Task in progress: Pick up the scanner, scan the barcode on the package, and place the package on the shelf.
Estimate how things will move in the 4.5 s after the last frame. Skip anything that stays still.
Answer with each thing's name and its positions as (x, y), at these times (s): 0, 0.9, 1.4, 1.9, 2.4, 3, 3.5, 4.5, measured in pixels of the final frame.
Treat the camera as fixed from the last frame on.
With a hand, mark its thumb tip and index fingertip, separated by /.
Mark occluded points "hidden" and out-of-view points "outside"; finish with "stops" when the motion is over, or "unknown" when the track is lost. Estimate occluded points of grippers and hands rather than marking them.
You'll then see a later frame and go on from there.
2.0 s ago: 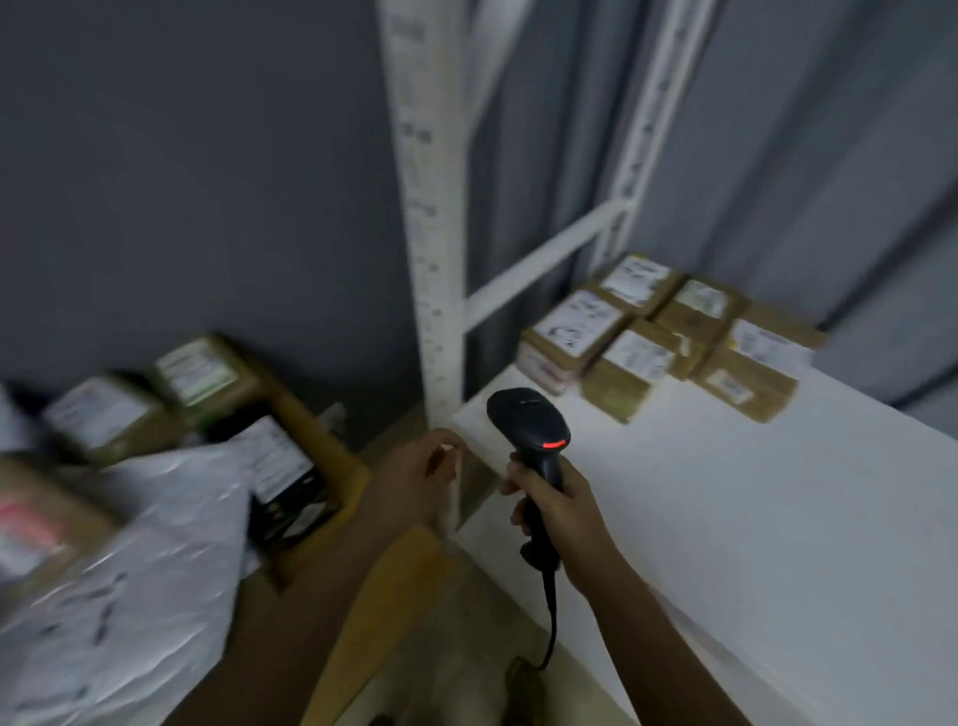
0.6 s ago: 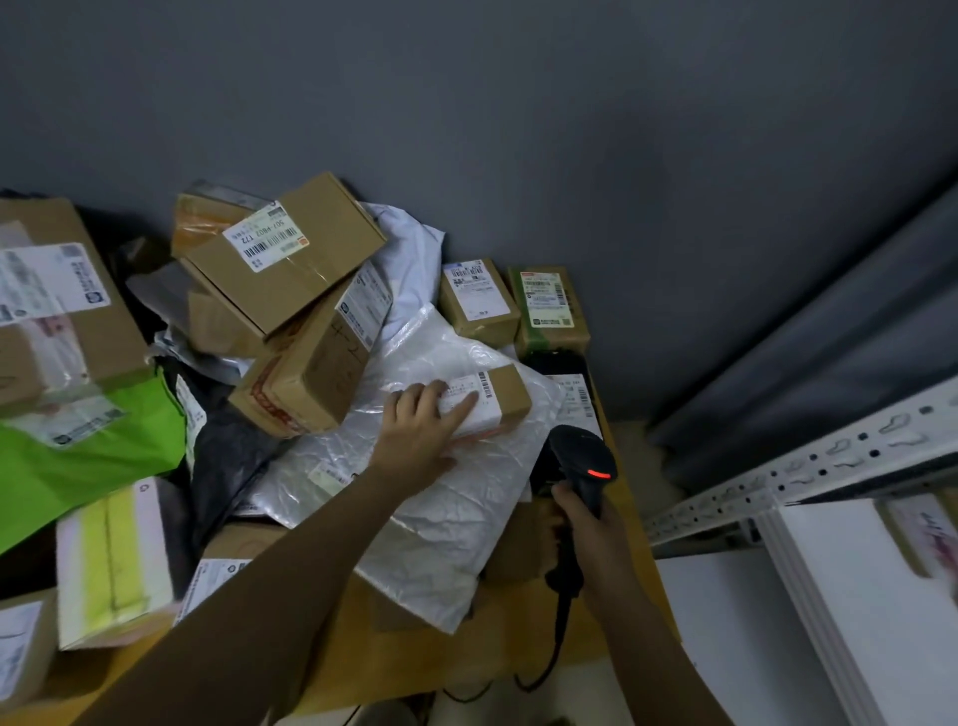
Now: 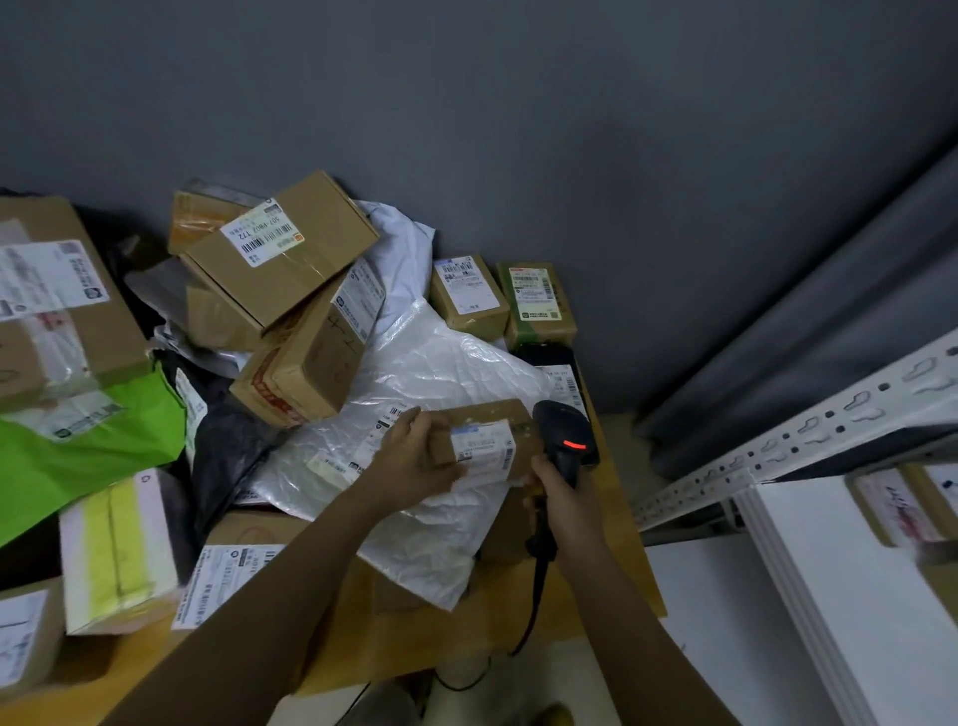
black barcode scanner: (561, 446) (557, 492) (779, 559) outside outside (904, 622) (551, 477) (534, 445)
small brown box with blue-white label: (479, 443) (481, 399) (654, 463) outside outside outside stops
long brown box marked 4-2: (314, 344) (314, 344) (314, 344) (314, 344) (314, 344) (314, 344) (314, 344) (458, 440)
left hand: (467, 476)/(449, 425) (450, 444)/(427, 370) (626, 513)/(594, 403) outside outside (775, 533)/(772, 519) (370, 444)/(327, 421) (450, 467)/(422, 483)
right hand: (534, 457)/(532, 466) (527, 523)/(557, 546) (721, 555)/(721, 571) outside outside (860, 639)/(850, 639) (522, 510)/(533, 527) (498, 460)/(505, 456)

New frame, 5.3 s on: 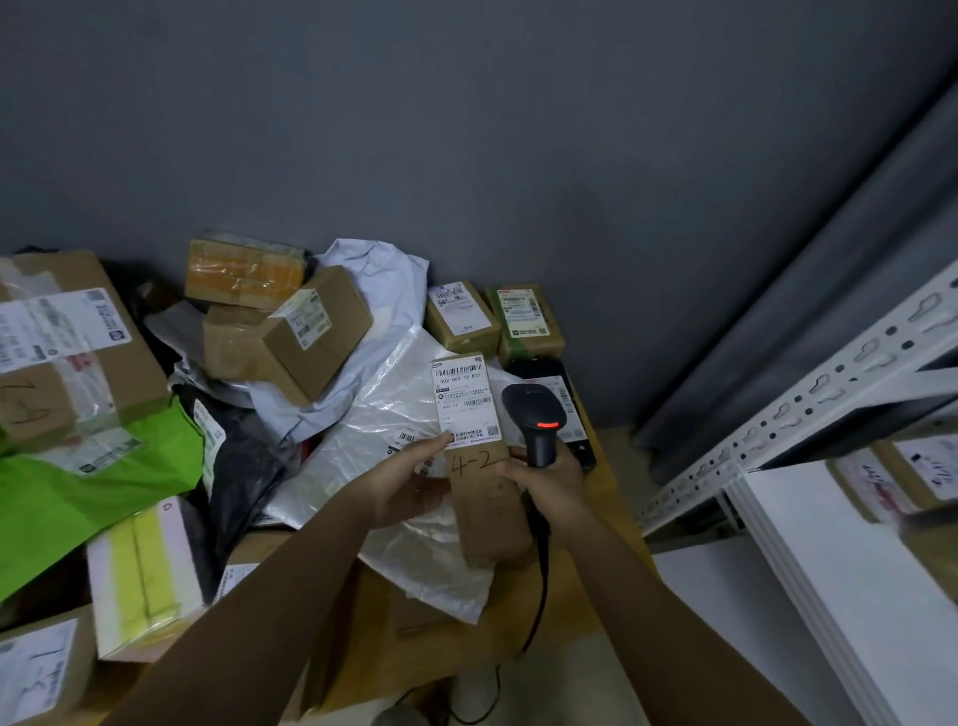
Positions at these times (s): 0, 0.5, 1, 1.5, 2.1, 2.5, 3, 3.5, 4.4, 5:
black barcode scanner: (536, 422) (560, 373) (565, 371) (616, 380) outside outside outside (609, 499) (505, 470) (534, 473)
long brown box marked 4-2: (479, 457) (481, 388) (455, 358) (498, 386) (814, 585) (868, 559) (894, 559) stops
white bubble mailer: (404, 464) (404, 464) (404, 464) (404, 464) (404, 464) (404, 464) (404, 464) (404, 464) (486, 464) (484, 466)
left hand: (457, 439)/(464, 448) (481, 399)/(454, 376) (465, 379)/(431, 334) (503, 387)/(479, 351) (883, 580)/(827, 564) outside/(908, 582) (824, 548)/(820, 545) (481, 471)/(468, 459) (382, 468)/(360, 480) (414, 461)/(390, 435)
right hand: (498, 468)/(515, 439) (524, 415)/(542, 393) (526, 407)/(550, 419) (575, 401)/(579, 402) outside outside (954, 652)/outside (585, 530)/(593, 528) (494, 499)/(498, 505) (508, 509)/(521, 512)

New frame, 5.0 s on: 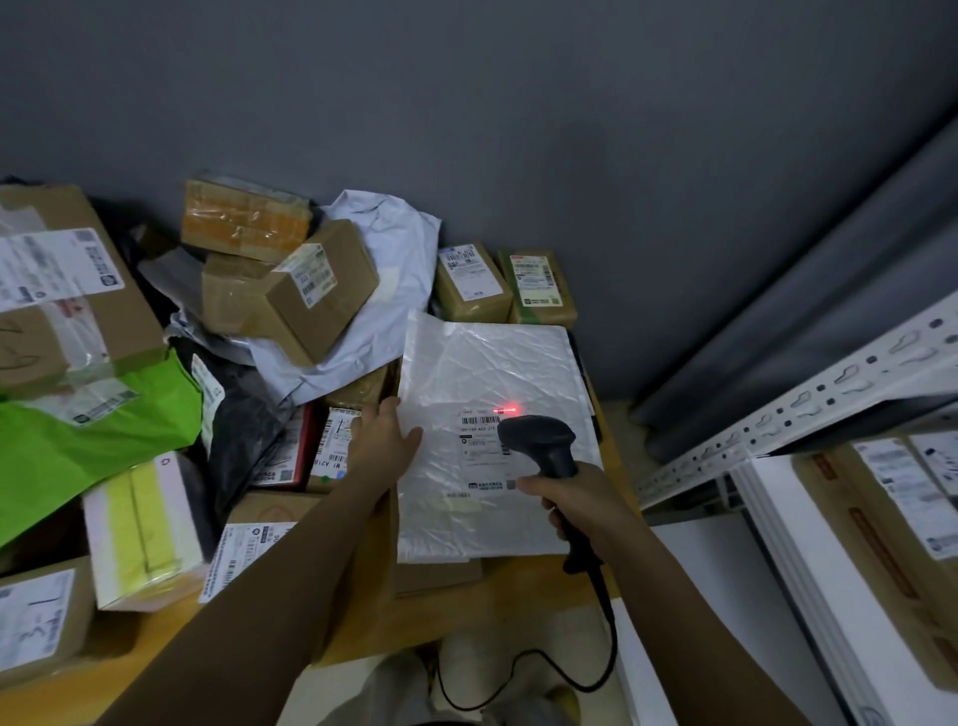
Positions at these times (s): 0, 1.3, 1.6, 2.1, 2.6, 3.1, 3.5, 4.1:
black barcode scanner: (545, 449) (819, 565) outside hidden hidden outside outside hidden
white bubble mailer: (491, 437) (717, 493) outside hidden hidden hidden outside hidden
left hand: (420, 429)/(395, 401) (681, 424)/(704, 412) outside unknown
right hand: (517, 483)/(529, 487) (764, 553)/(762, 577) outside unknown

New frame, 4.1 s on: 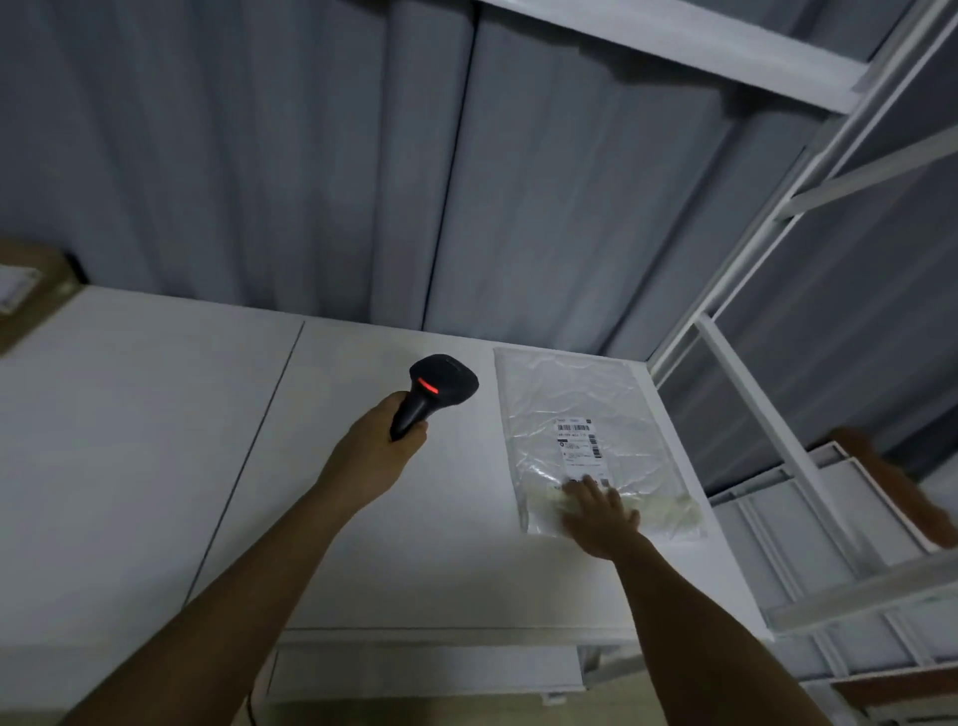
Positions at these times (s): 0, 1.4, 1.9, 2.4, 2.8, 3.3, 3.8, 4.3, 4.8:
black barcode scanner: (431, 392) hidden hidden hidden hidden hidden outside outside hidden

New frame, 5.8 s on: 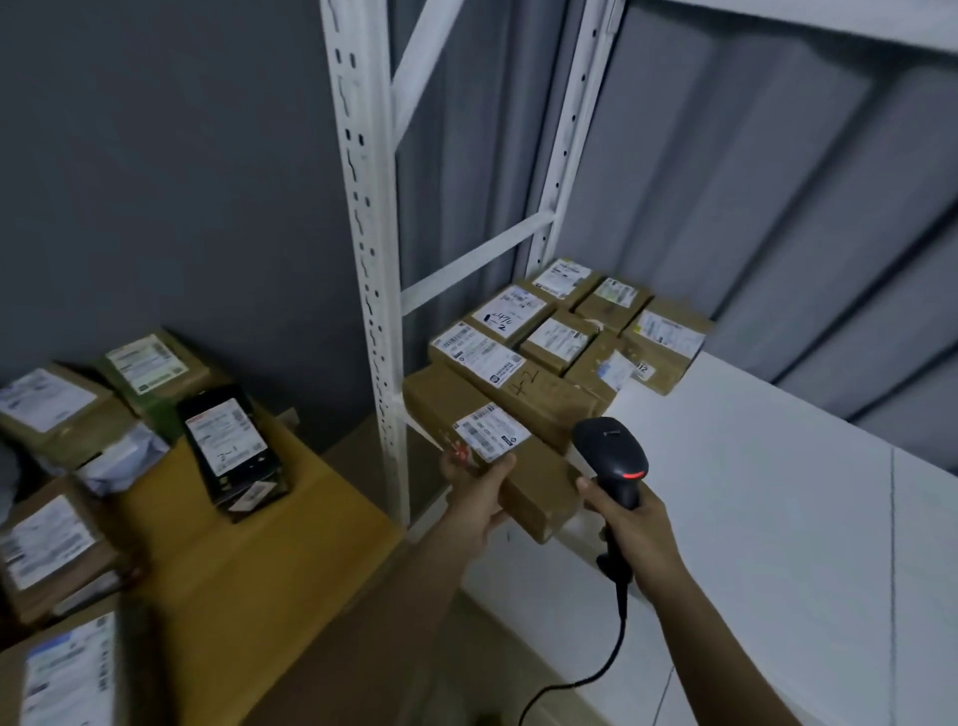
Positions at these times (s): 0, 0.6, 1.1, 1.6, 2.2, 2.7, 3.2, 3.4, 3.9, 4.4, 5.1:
black barcode scanner: (612, 467) (597, 438) (381, 467) (189, 428) (207, 392) (261, 420) (319, 418) (430, 433) (744, 506) (770, 441) (738, 401)
long brown box with red tape mark: (491, 445) (486, 418) stops
black package marked 2-1: (230, 446) (230, 446) (230, 446) (230, 446) (230, 446) (233, 446) (263, 405) (381, 376) (673, 454) (729, 413) (720, 379)
left hand: (513, 454)/(461, 440) (494, 422)/(461, 413) (283, 503)/(283, 498) (82, 528)/(83, 519) (115, 488)/(127, 480) (197, 449)/(202, 471) (224, 450)/(191, 423) (326, 434)/(300, 385) (658, 458)/(647, 438) (699, 451)/(696, 408) (660, 378)/(668, 361)
right hand: (579, 479)/(588, 485) (567, 463)/(586, 469) (370, 507)/(383, 509) (174, 461)/(188, 453) (192, 424)/(205, 421) (235, 454)/(254, 445) (277, 449)/(297, 432) (380, 443)/(398, 443) (698, 485)/(694, 519) (726, 443)/(732, 458) (703, 410)/(709, 419)

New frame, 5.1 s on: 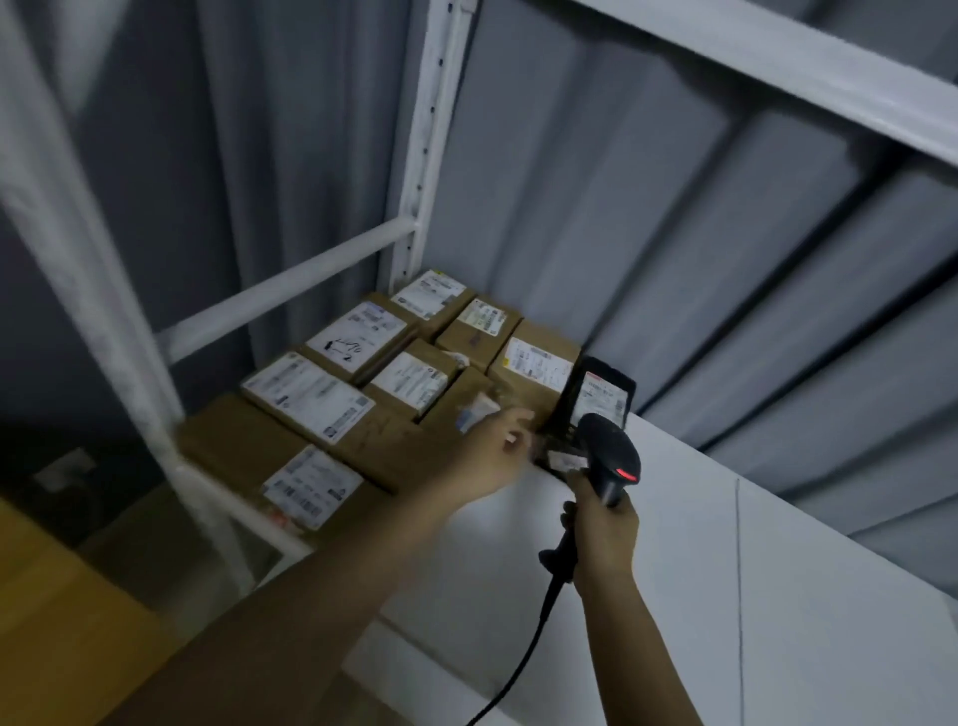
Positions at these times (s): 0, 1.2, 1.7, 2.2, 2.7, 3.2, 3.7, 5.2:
black barcode scanner: (605, 464) outside outside outside outside outside (37, 678) (547, 569)
brown box marked 4-3: hidden outside outside outside outside outside outside (518, 489)
left hand: (523, 439)/(533, 416) outside outside outside outside outside outside (474, 521)/(474, 499)
right hand: (569, 475)/(575, 484) outside outside outside outside outside outside (515, 595)/(520, 601)

